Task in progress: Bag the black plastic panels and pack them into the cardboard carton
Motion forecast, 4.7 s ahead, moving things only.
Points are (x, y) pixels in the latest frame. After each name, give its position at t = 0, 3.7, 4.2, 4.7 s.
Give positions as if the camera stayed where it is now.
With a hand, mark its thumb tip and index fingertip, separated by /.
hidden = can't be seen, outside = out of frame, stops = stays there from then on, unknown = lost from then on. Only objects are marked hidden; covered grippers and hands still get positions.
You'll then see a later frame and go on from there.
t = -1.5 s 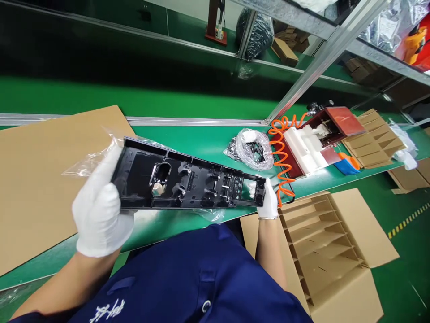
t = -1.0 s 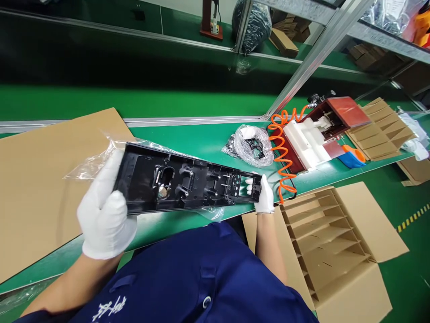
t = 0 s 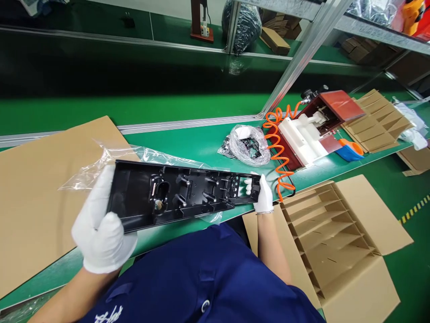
long black plastic panel: (186, 192) (172, 190) (171, 192) (207, 199)
right hand: (262, 173)/(251, 173) (264, 173)/(252, 173) (268, 174)/(255, 172) (299, 198)/(277, 192)

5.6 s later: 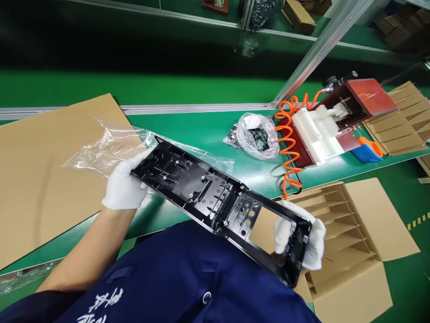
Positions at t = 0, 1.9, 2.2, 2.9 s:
long black plastic panel: (218, 203) (205, 217) (212, 216) (178, 174)

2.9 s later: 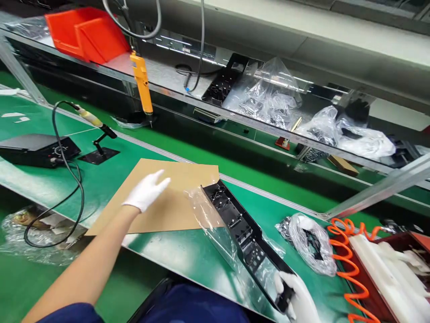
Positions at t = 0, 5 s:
long black plastic panel: (243, 235) (221, 212)
yellow-handled soldering iron: (92, 118) (239, 159)
left hand: (169, 180)/(164, 175) (210, 182)/(207, 179)
right hand: (278, 268)/(281, 296) (237, 135)/(238, 139)

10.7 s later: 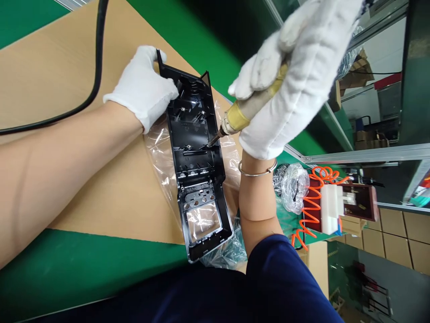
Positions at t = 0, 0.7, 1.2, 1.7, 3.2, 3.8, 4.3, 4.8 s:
yellow-handled soldering iron: (250, 105) (252, 111) (251, 112) (251, 113) (248, 115) (248, 116) stops
right hand: (318, 14)/outside (316, 24)/outside (334, 6)/outside (326, 21)/outside (331, 12)/(306, 25) (325, 16)/outside (297, 19)/outside (281, 22)/outside

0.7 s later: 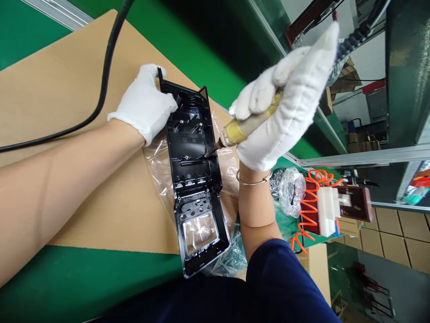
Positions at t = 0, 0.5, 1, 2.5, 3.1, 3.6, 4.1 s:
yellow-handled soldering iron: (249, 125) (248, 126) (247, 126) (245, 131) stops
right hand: (302, 54)/(290, 13) (316, 45)/(334, 1) (310, 52)/(282, 22) (312, 52)/(293, 59) (308, 53)/(289, 24) (285, 52)/(257, 31) (272, 54)/(256, 28)

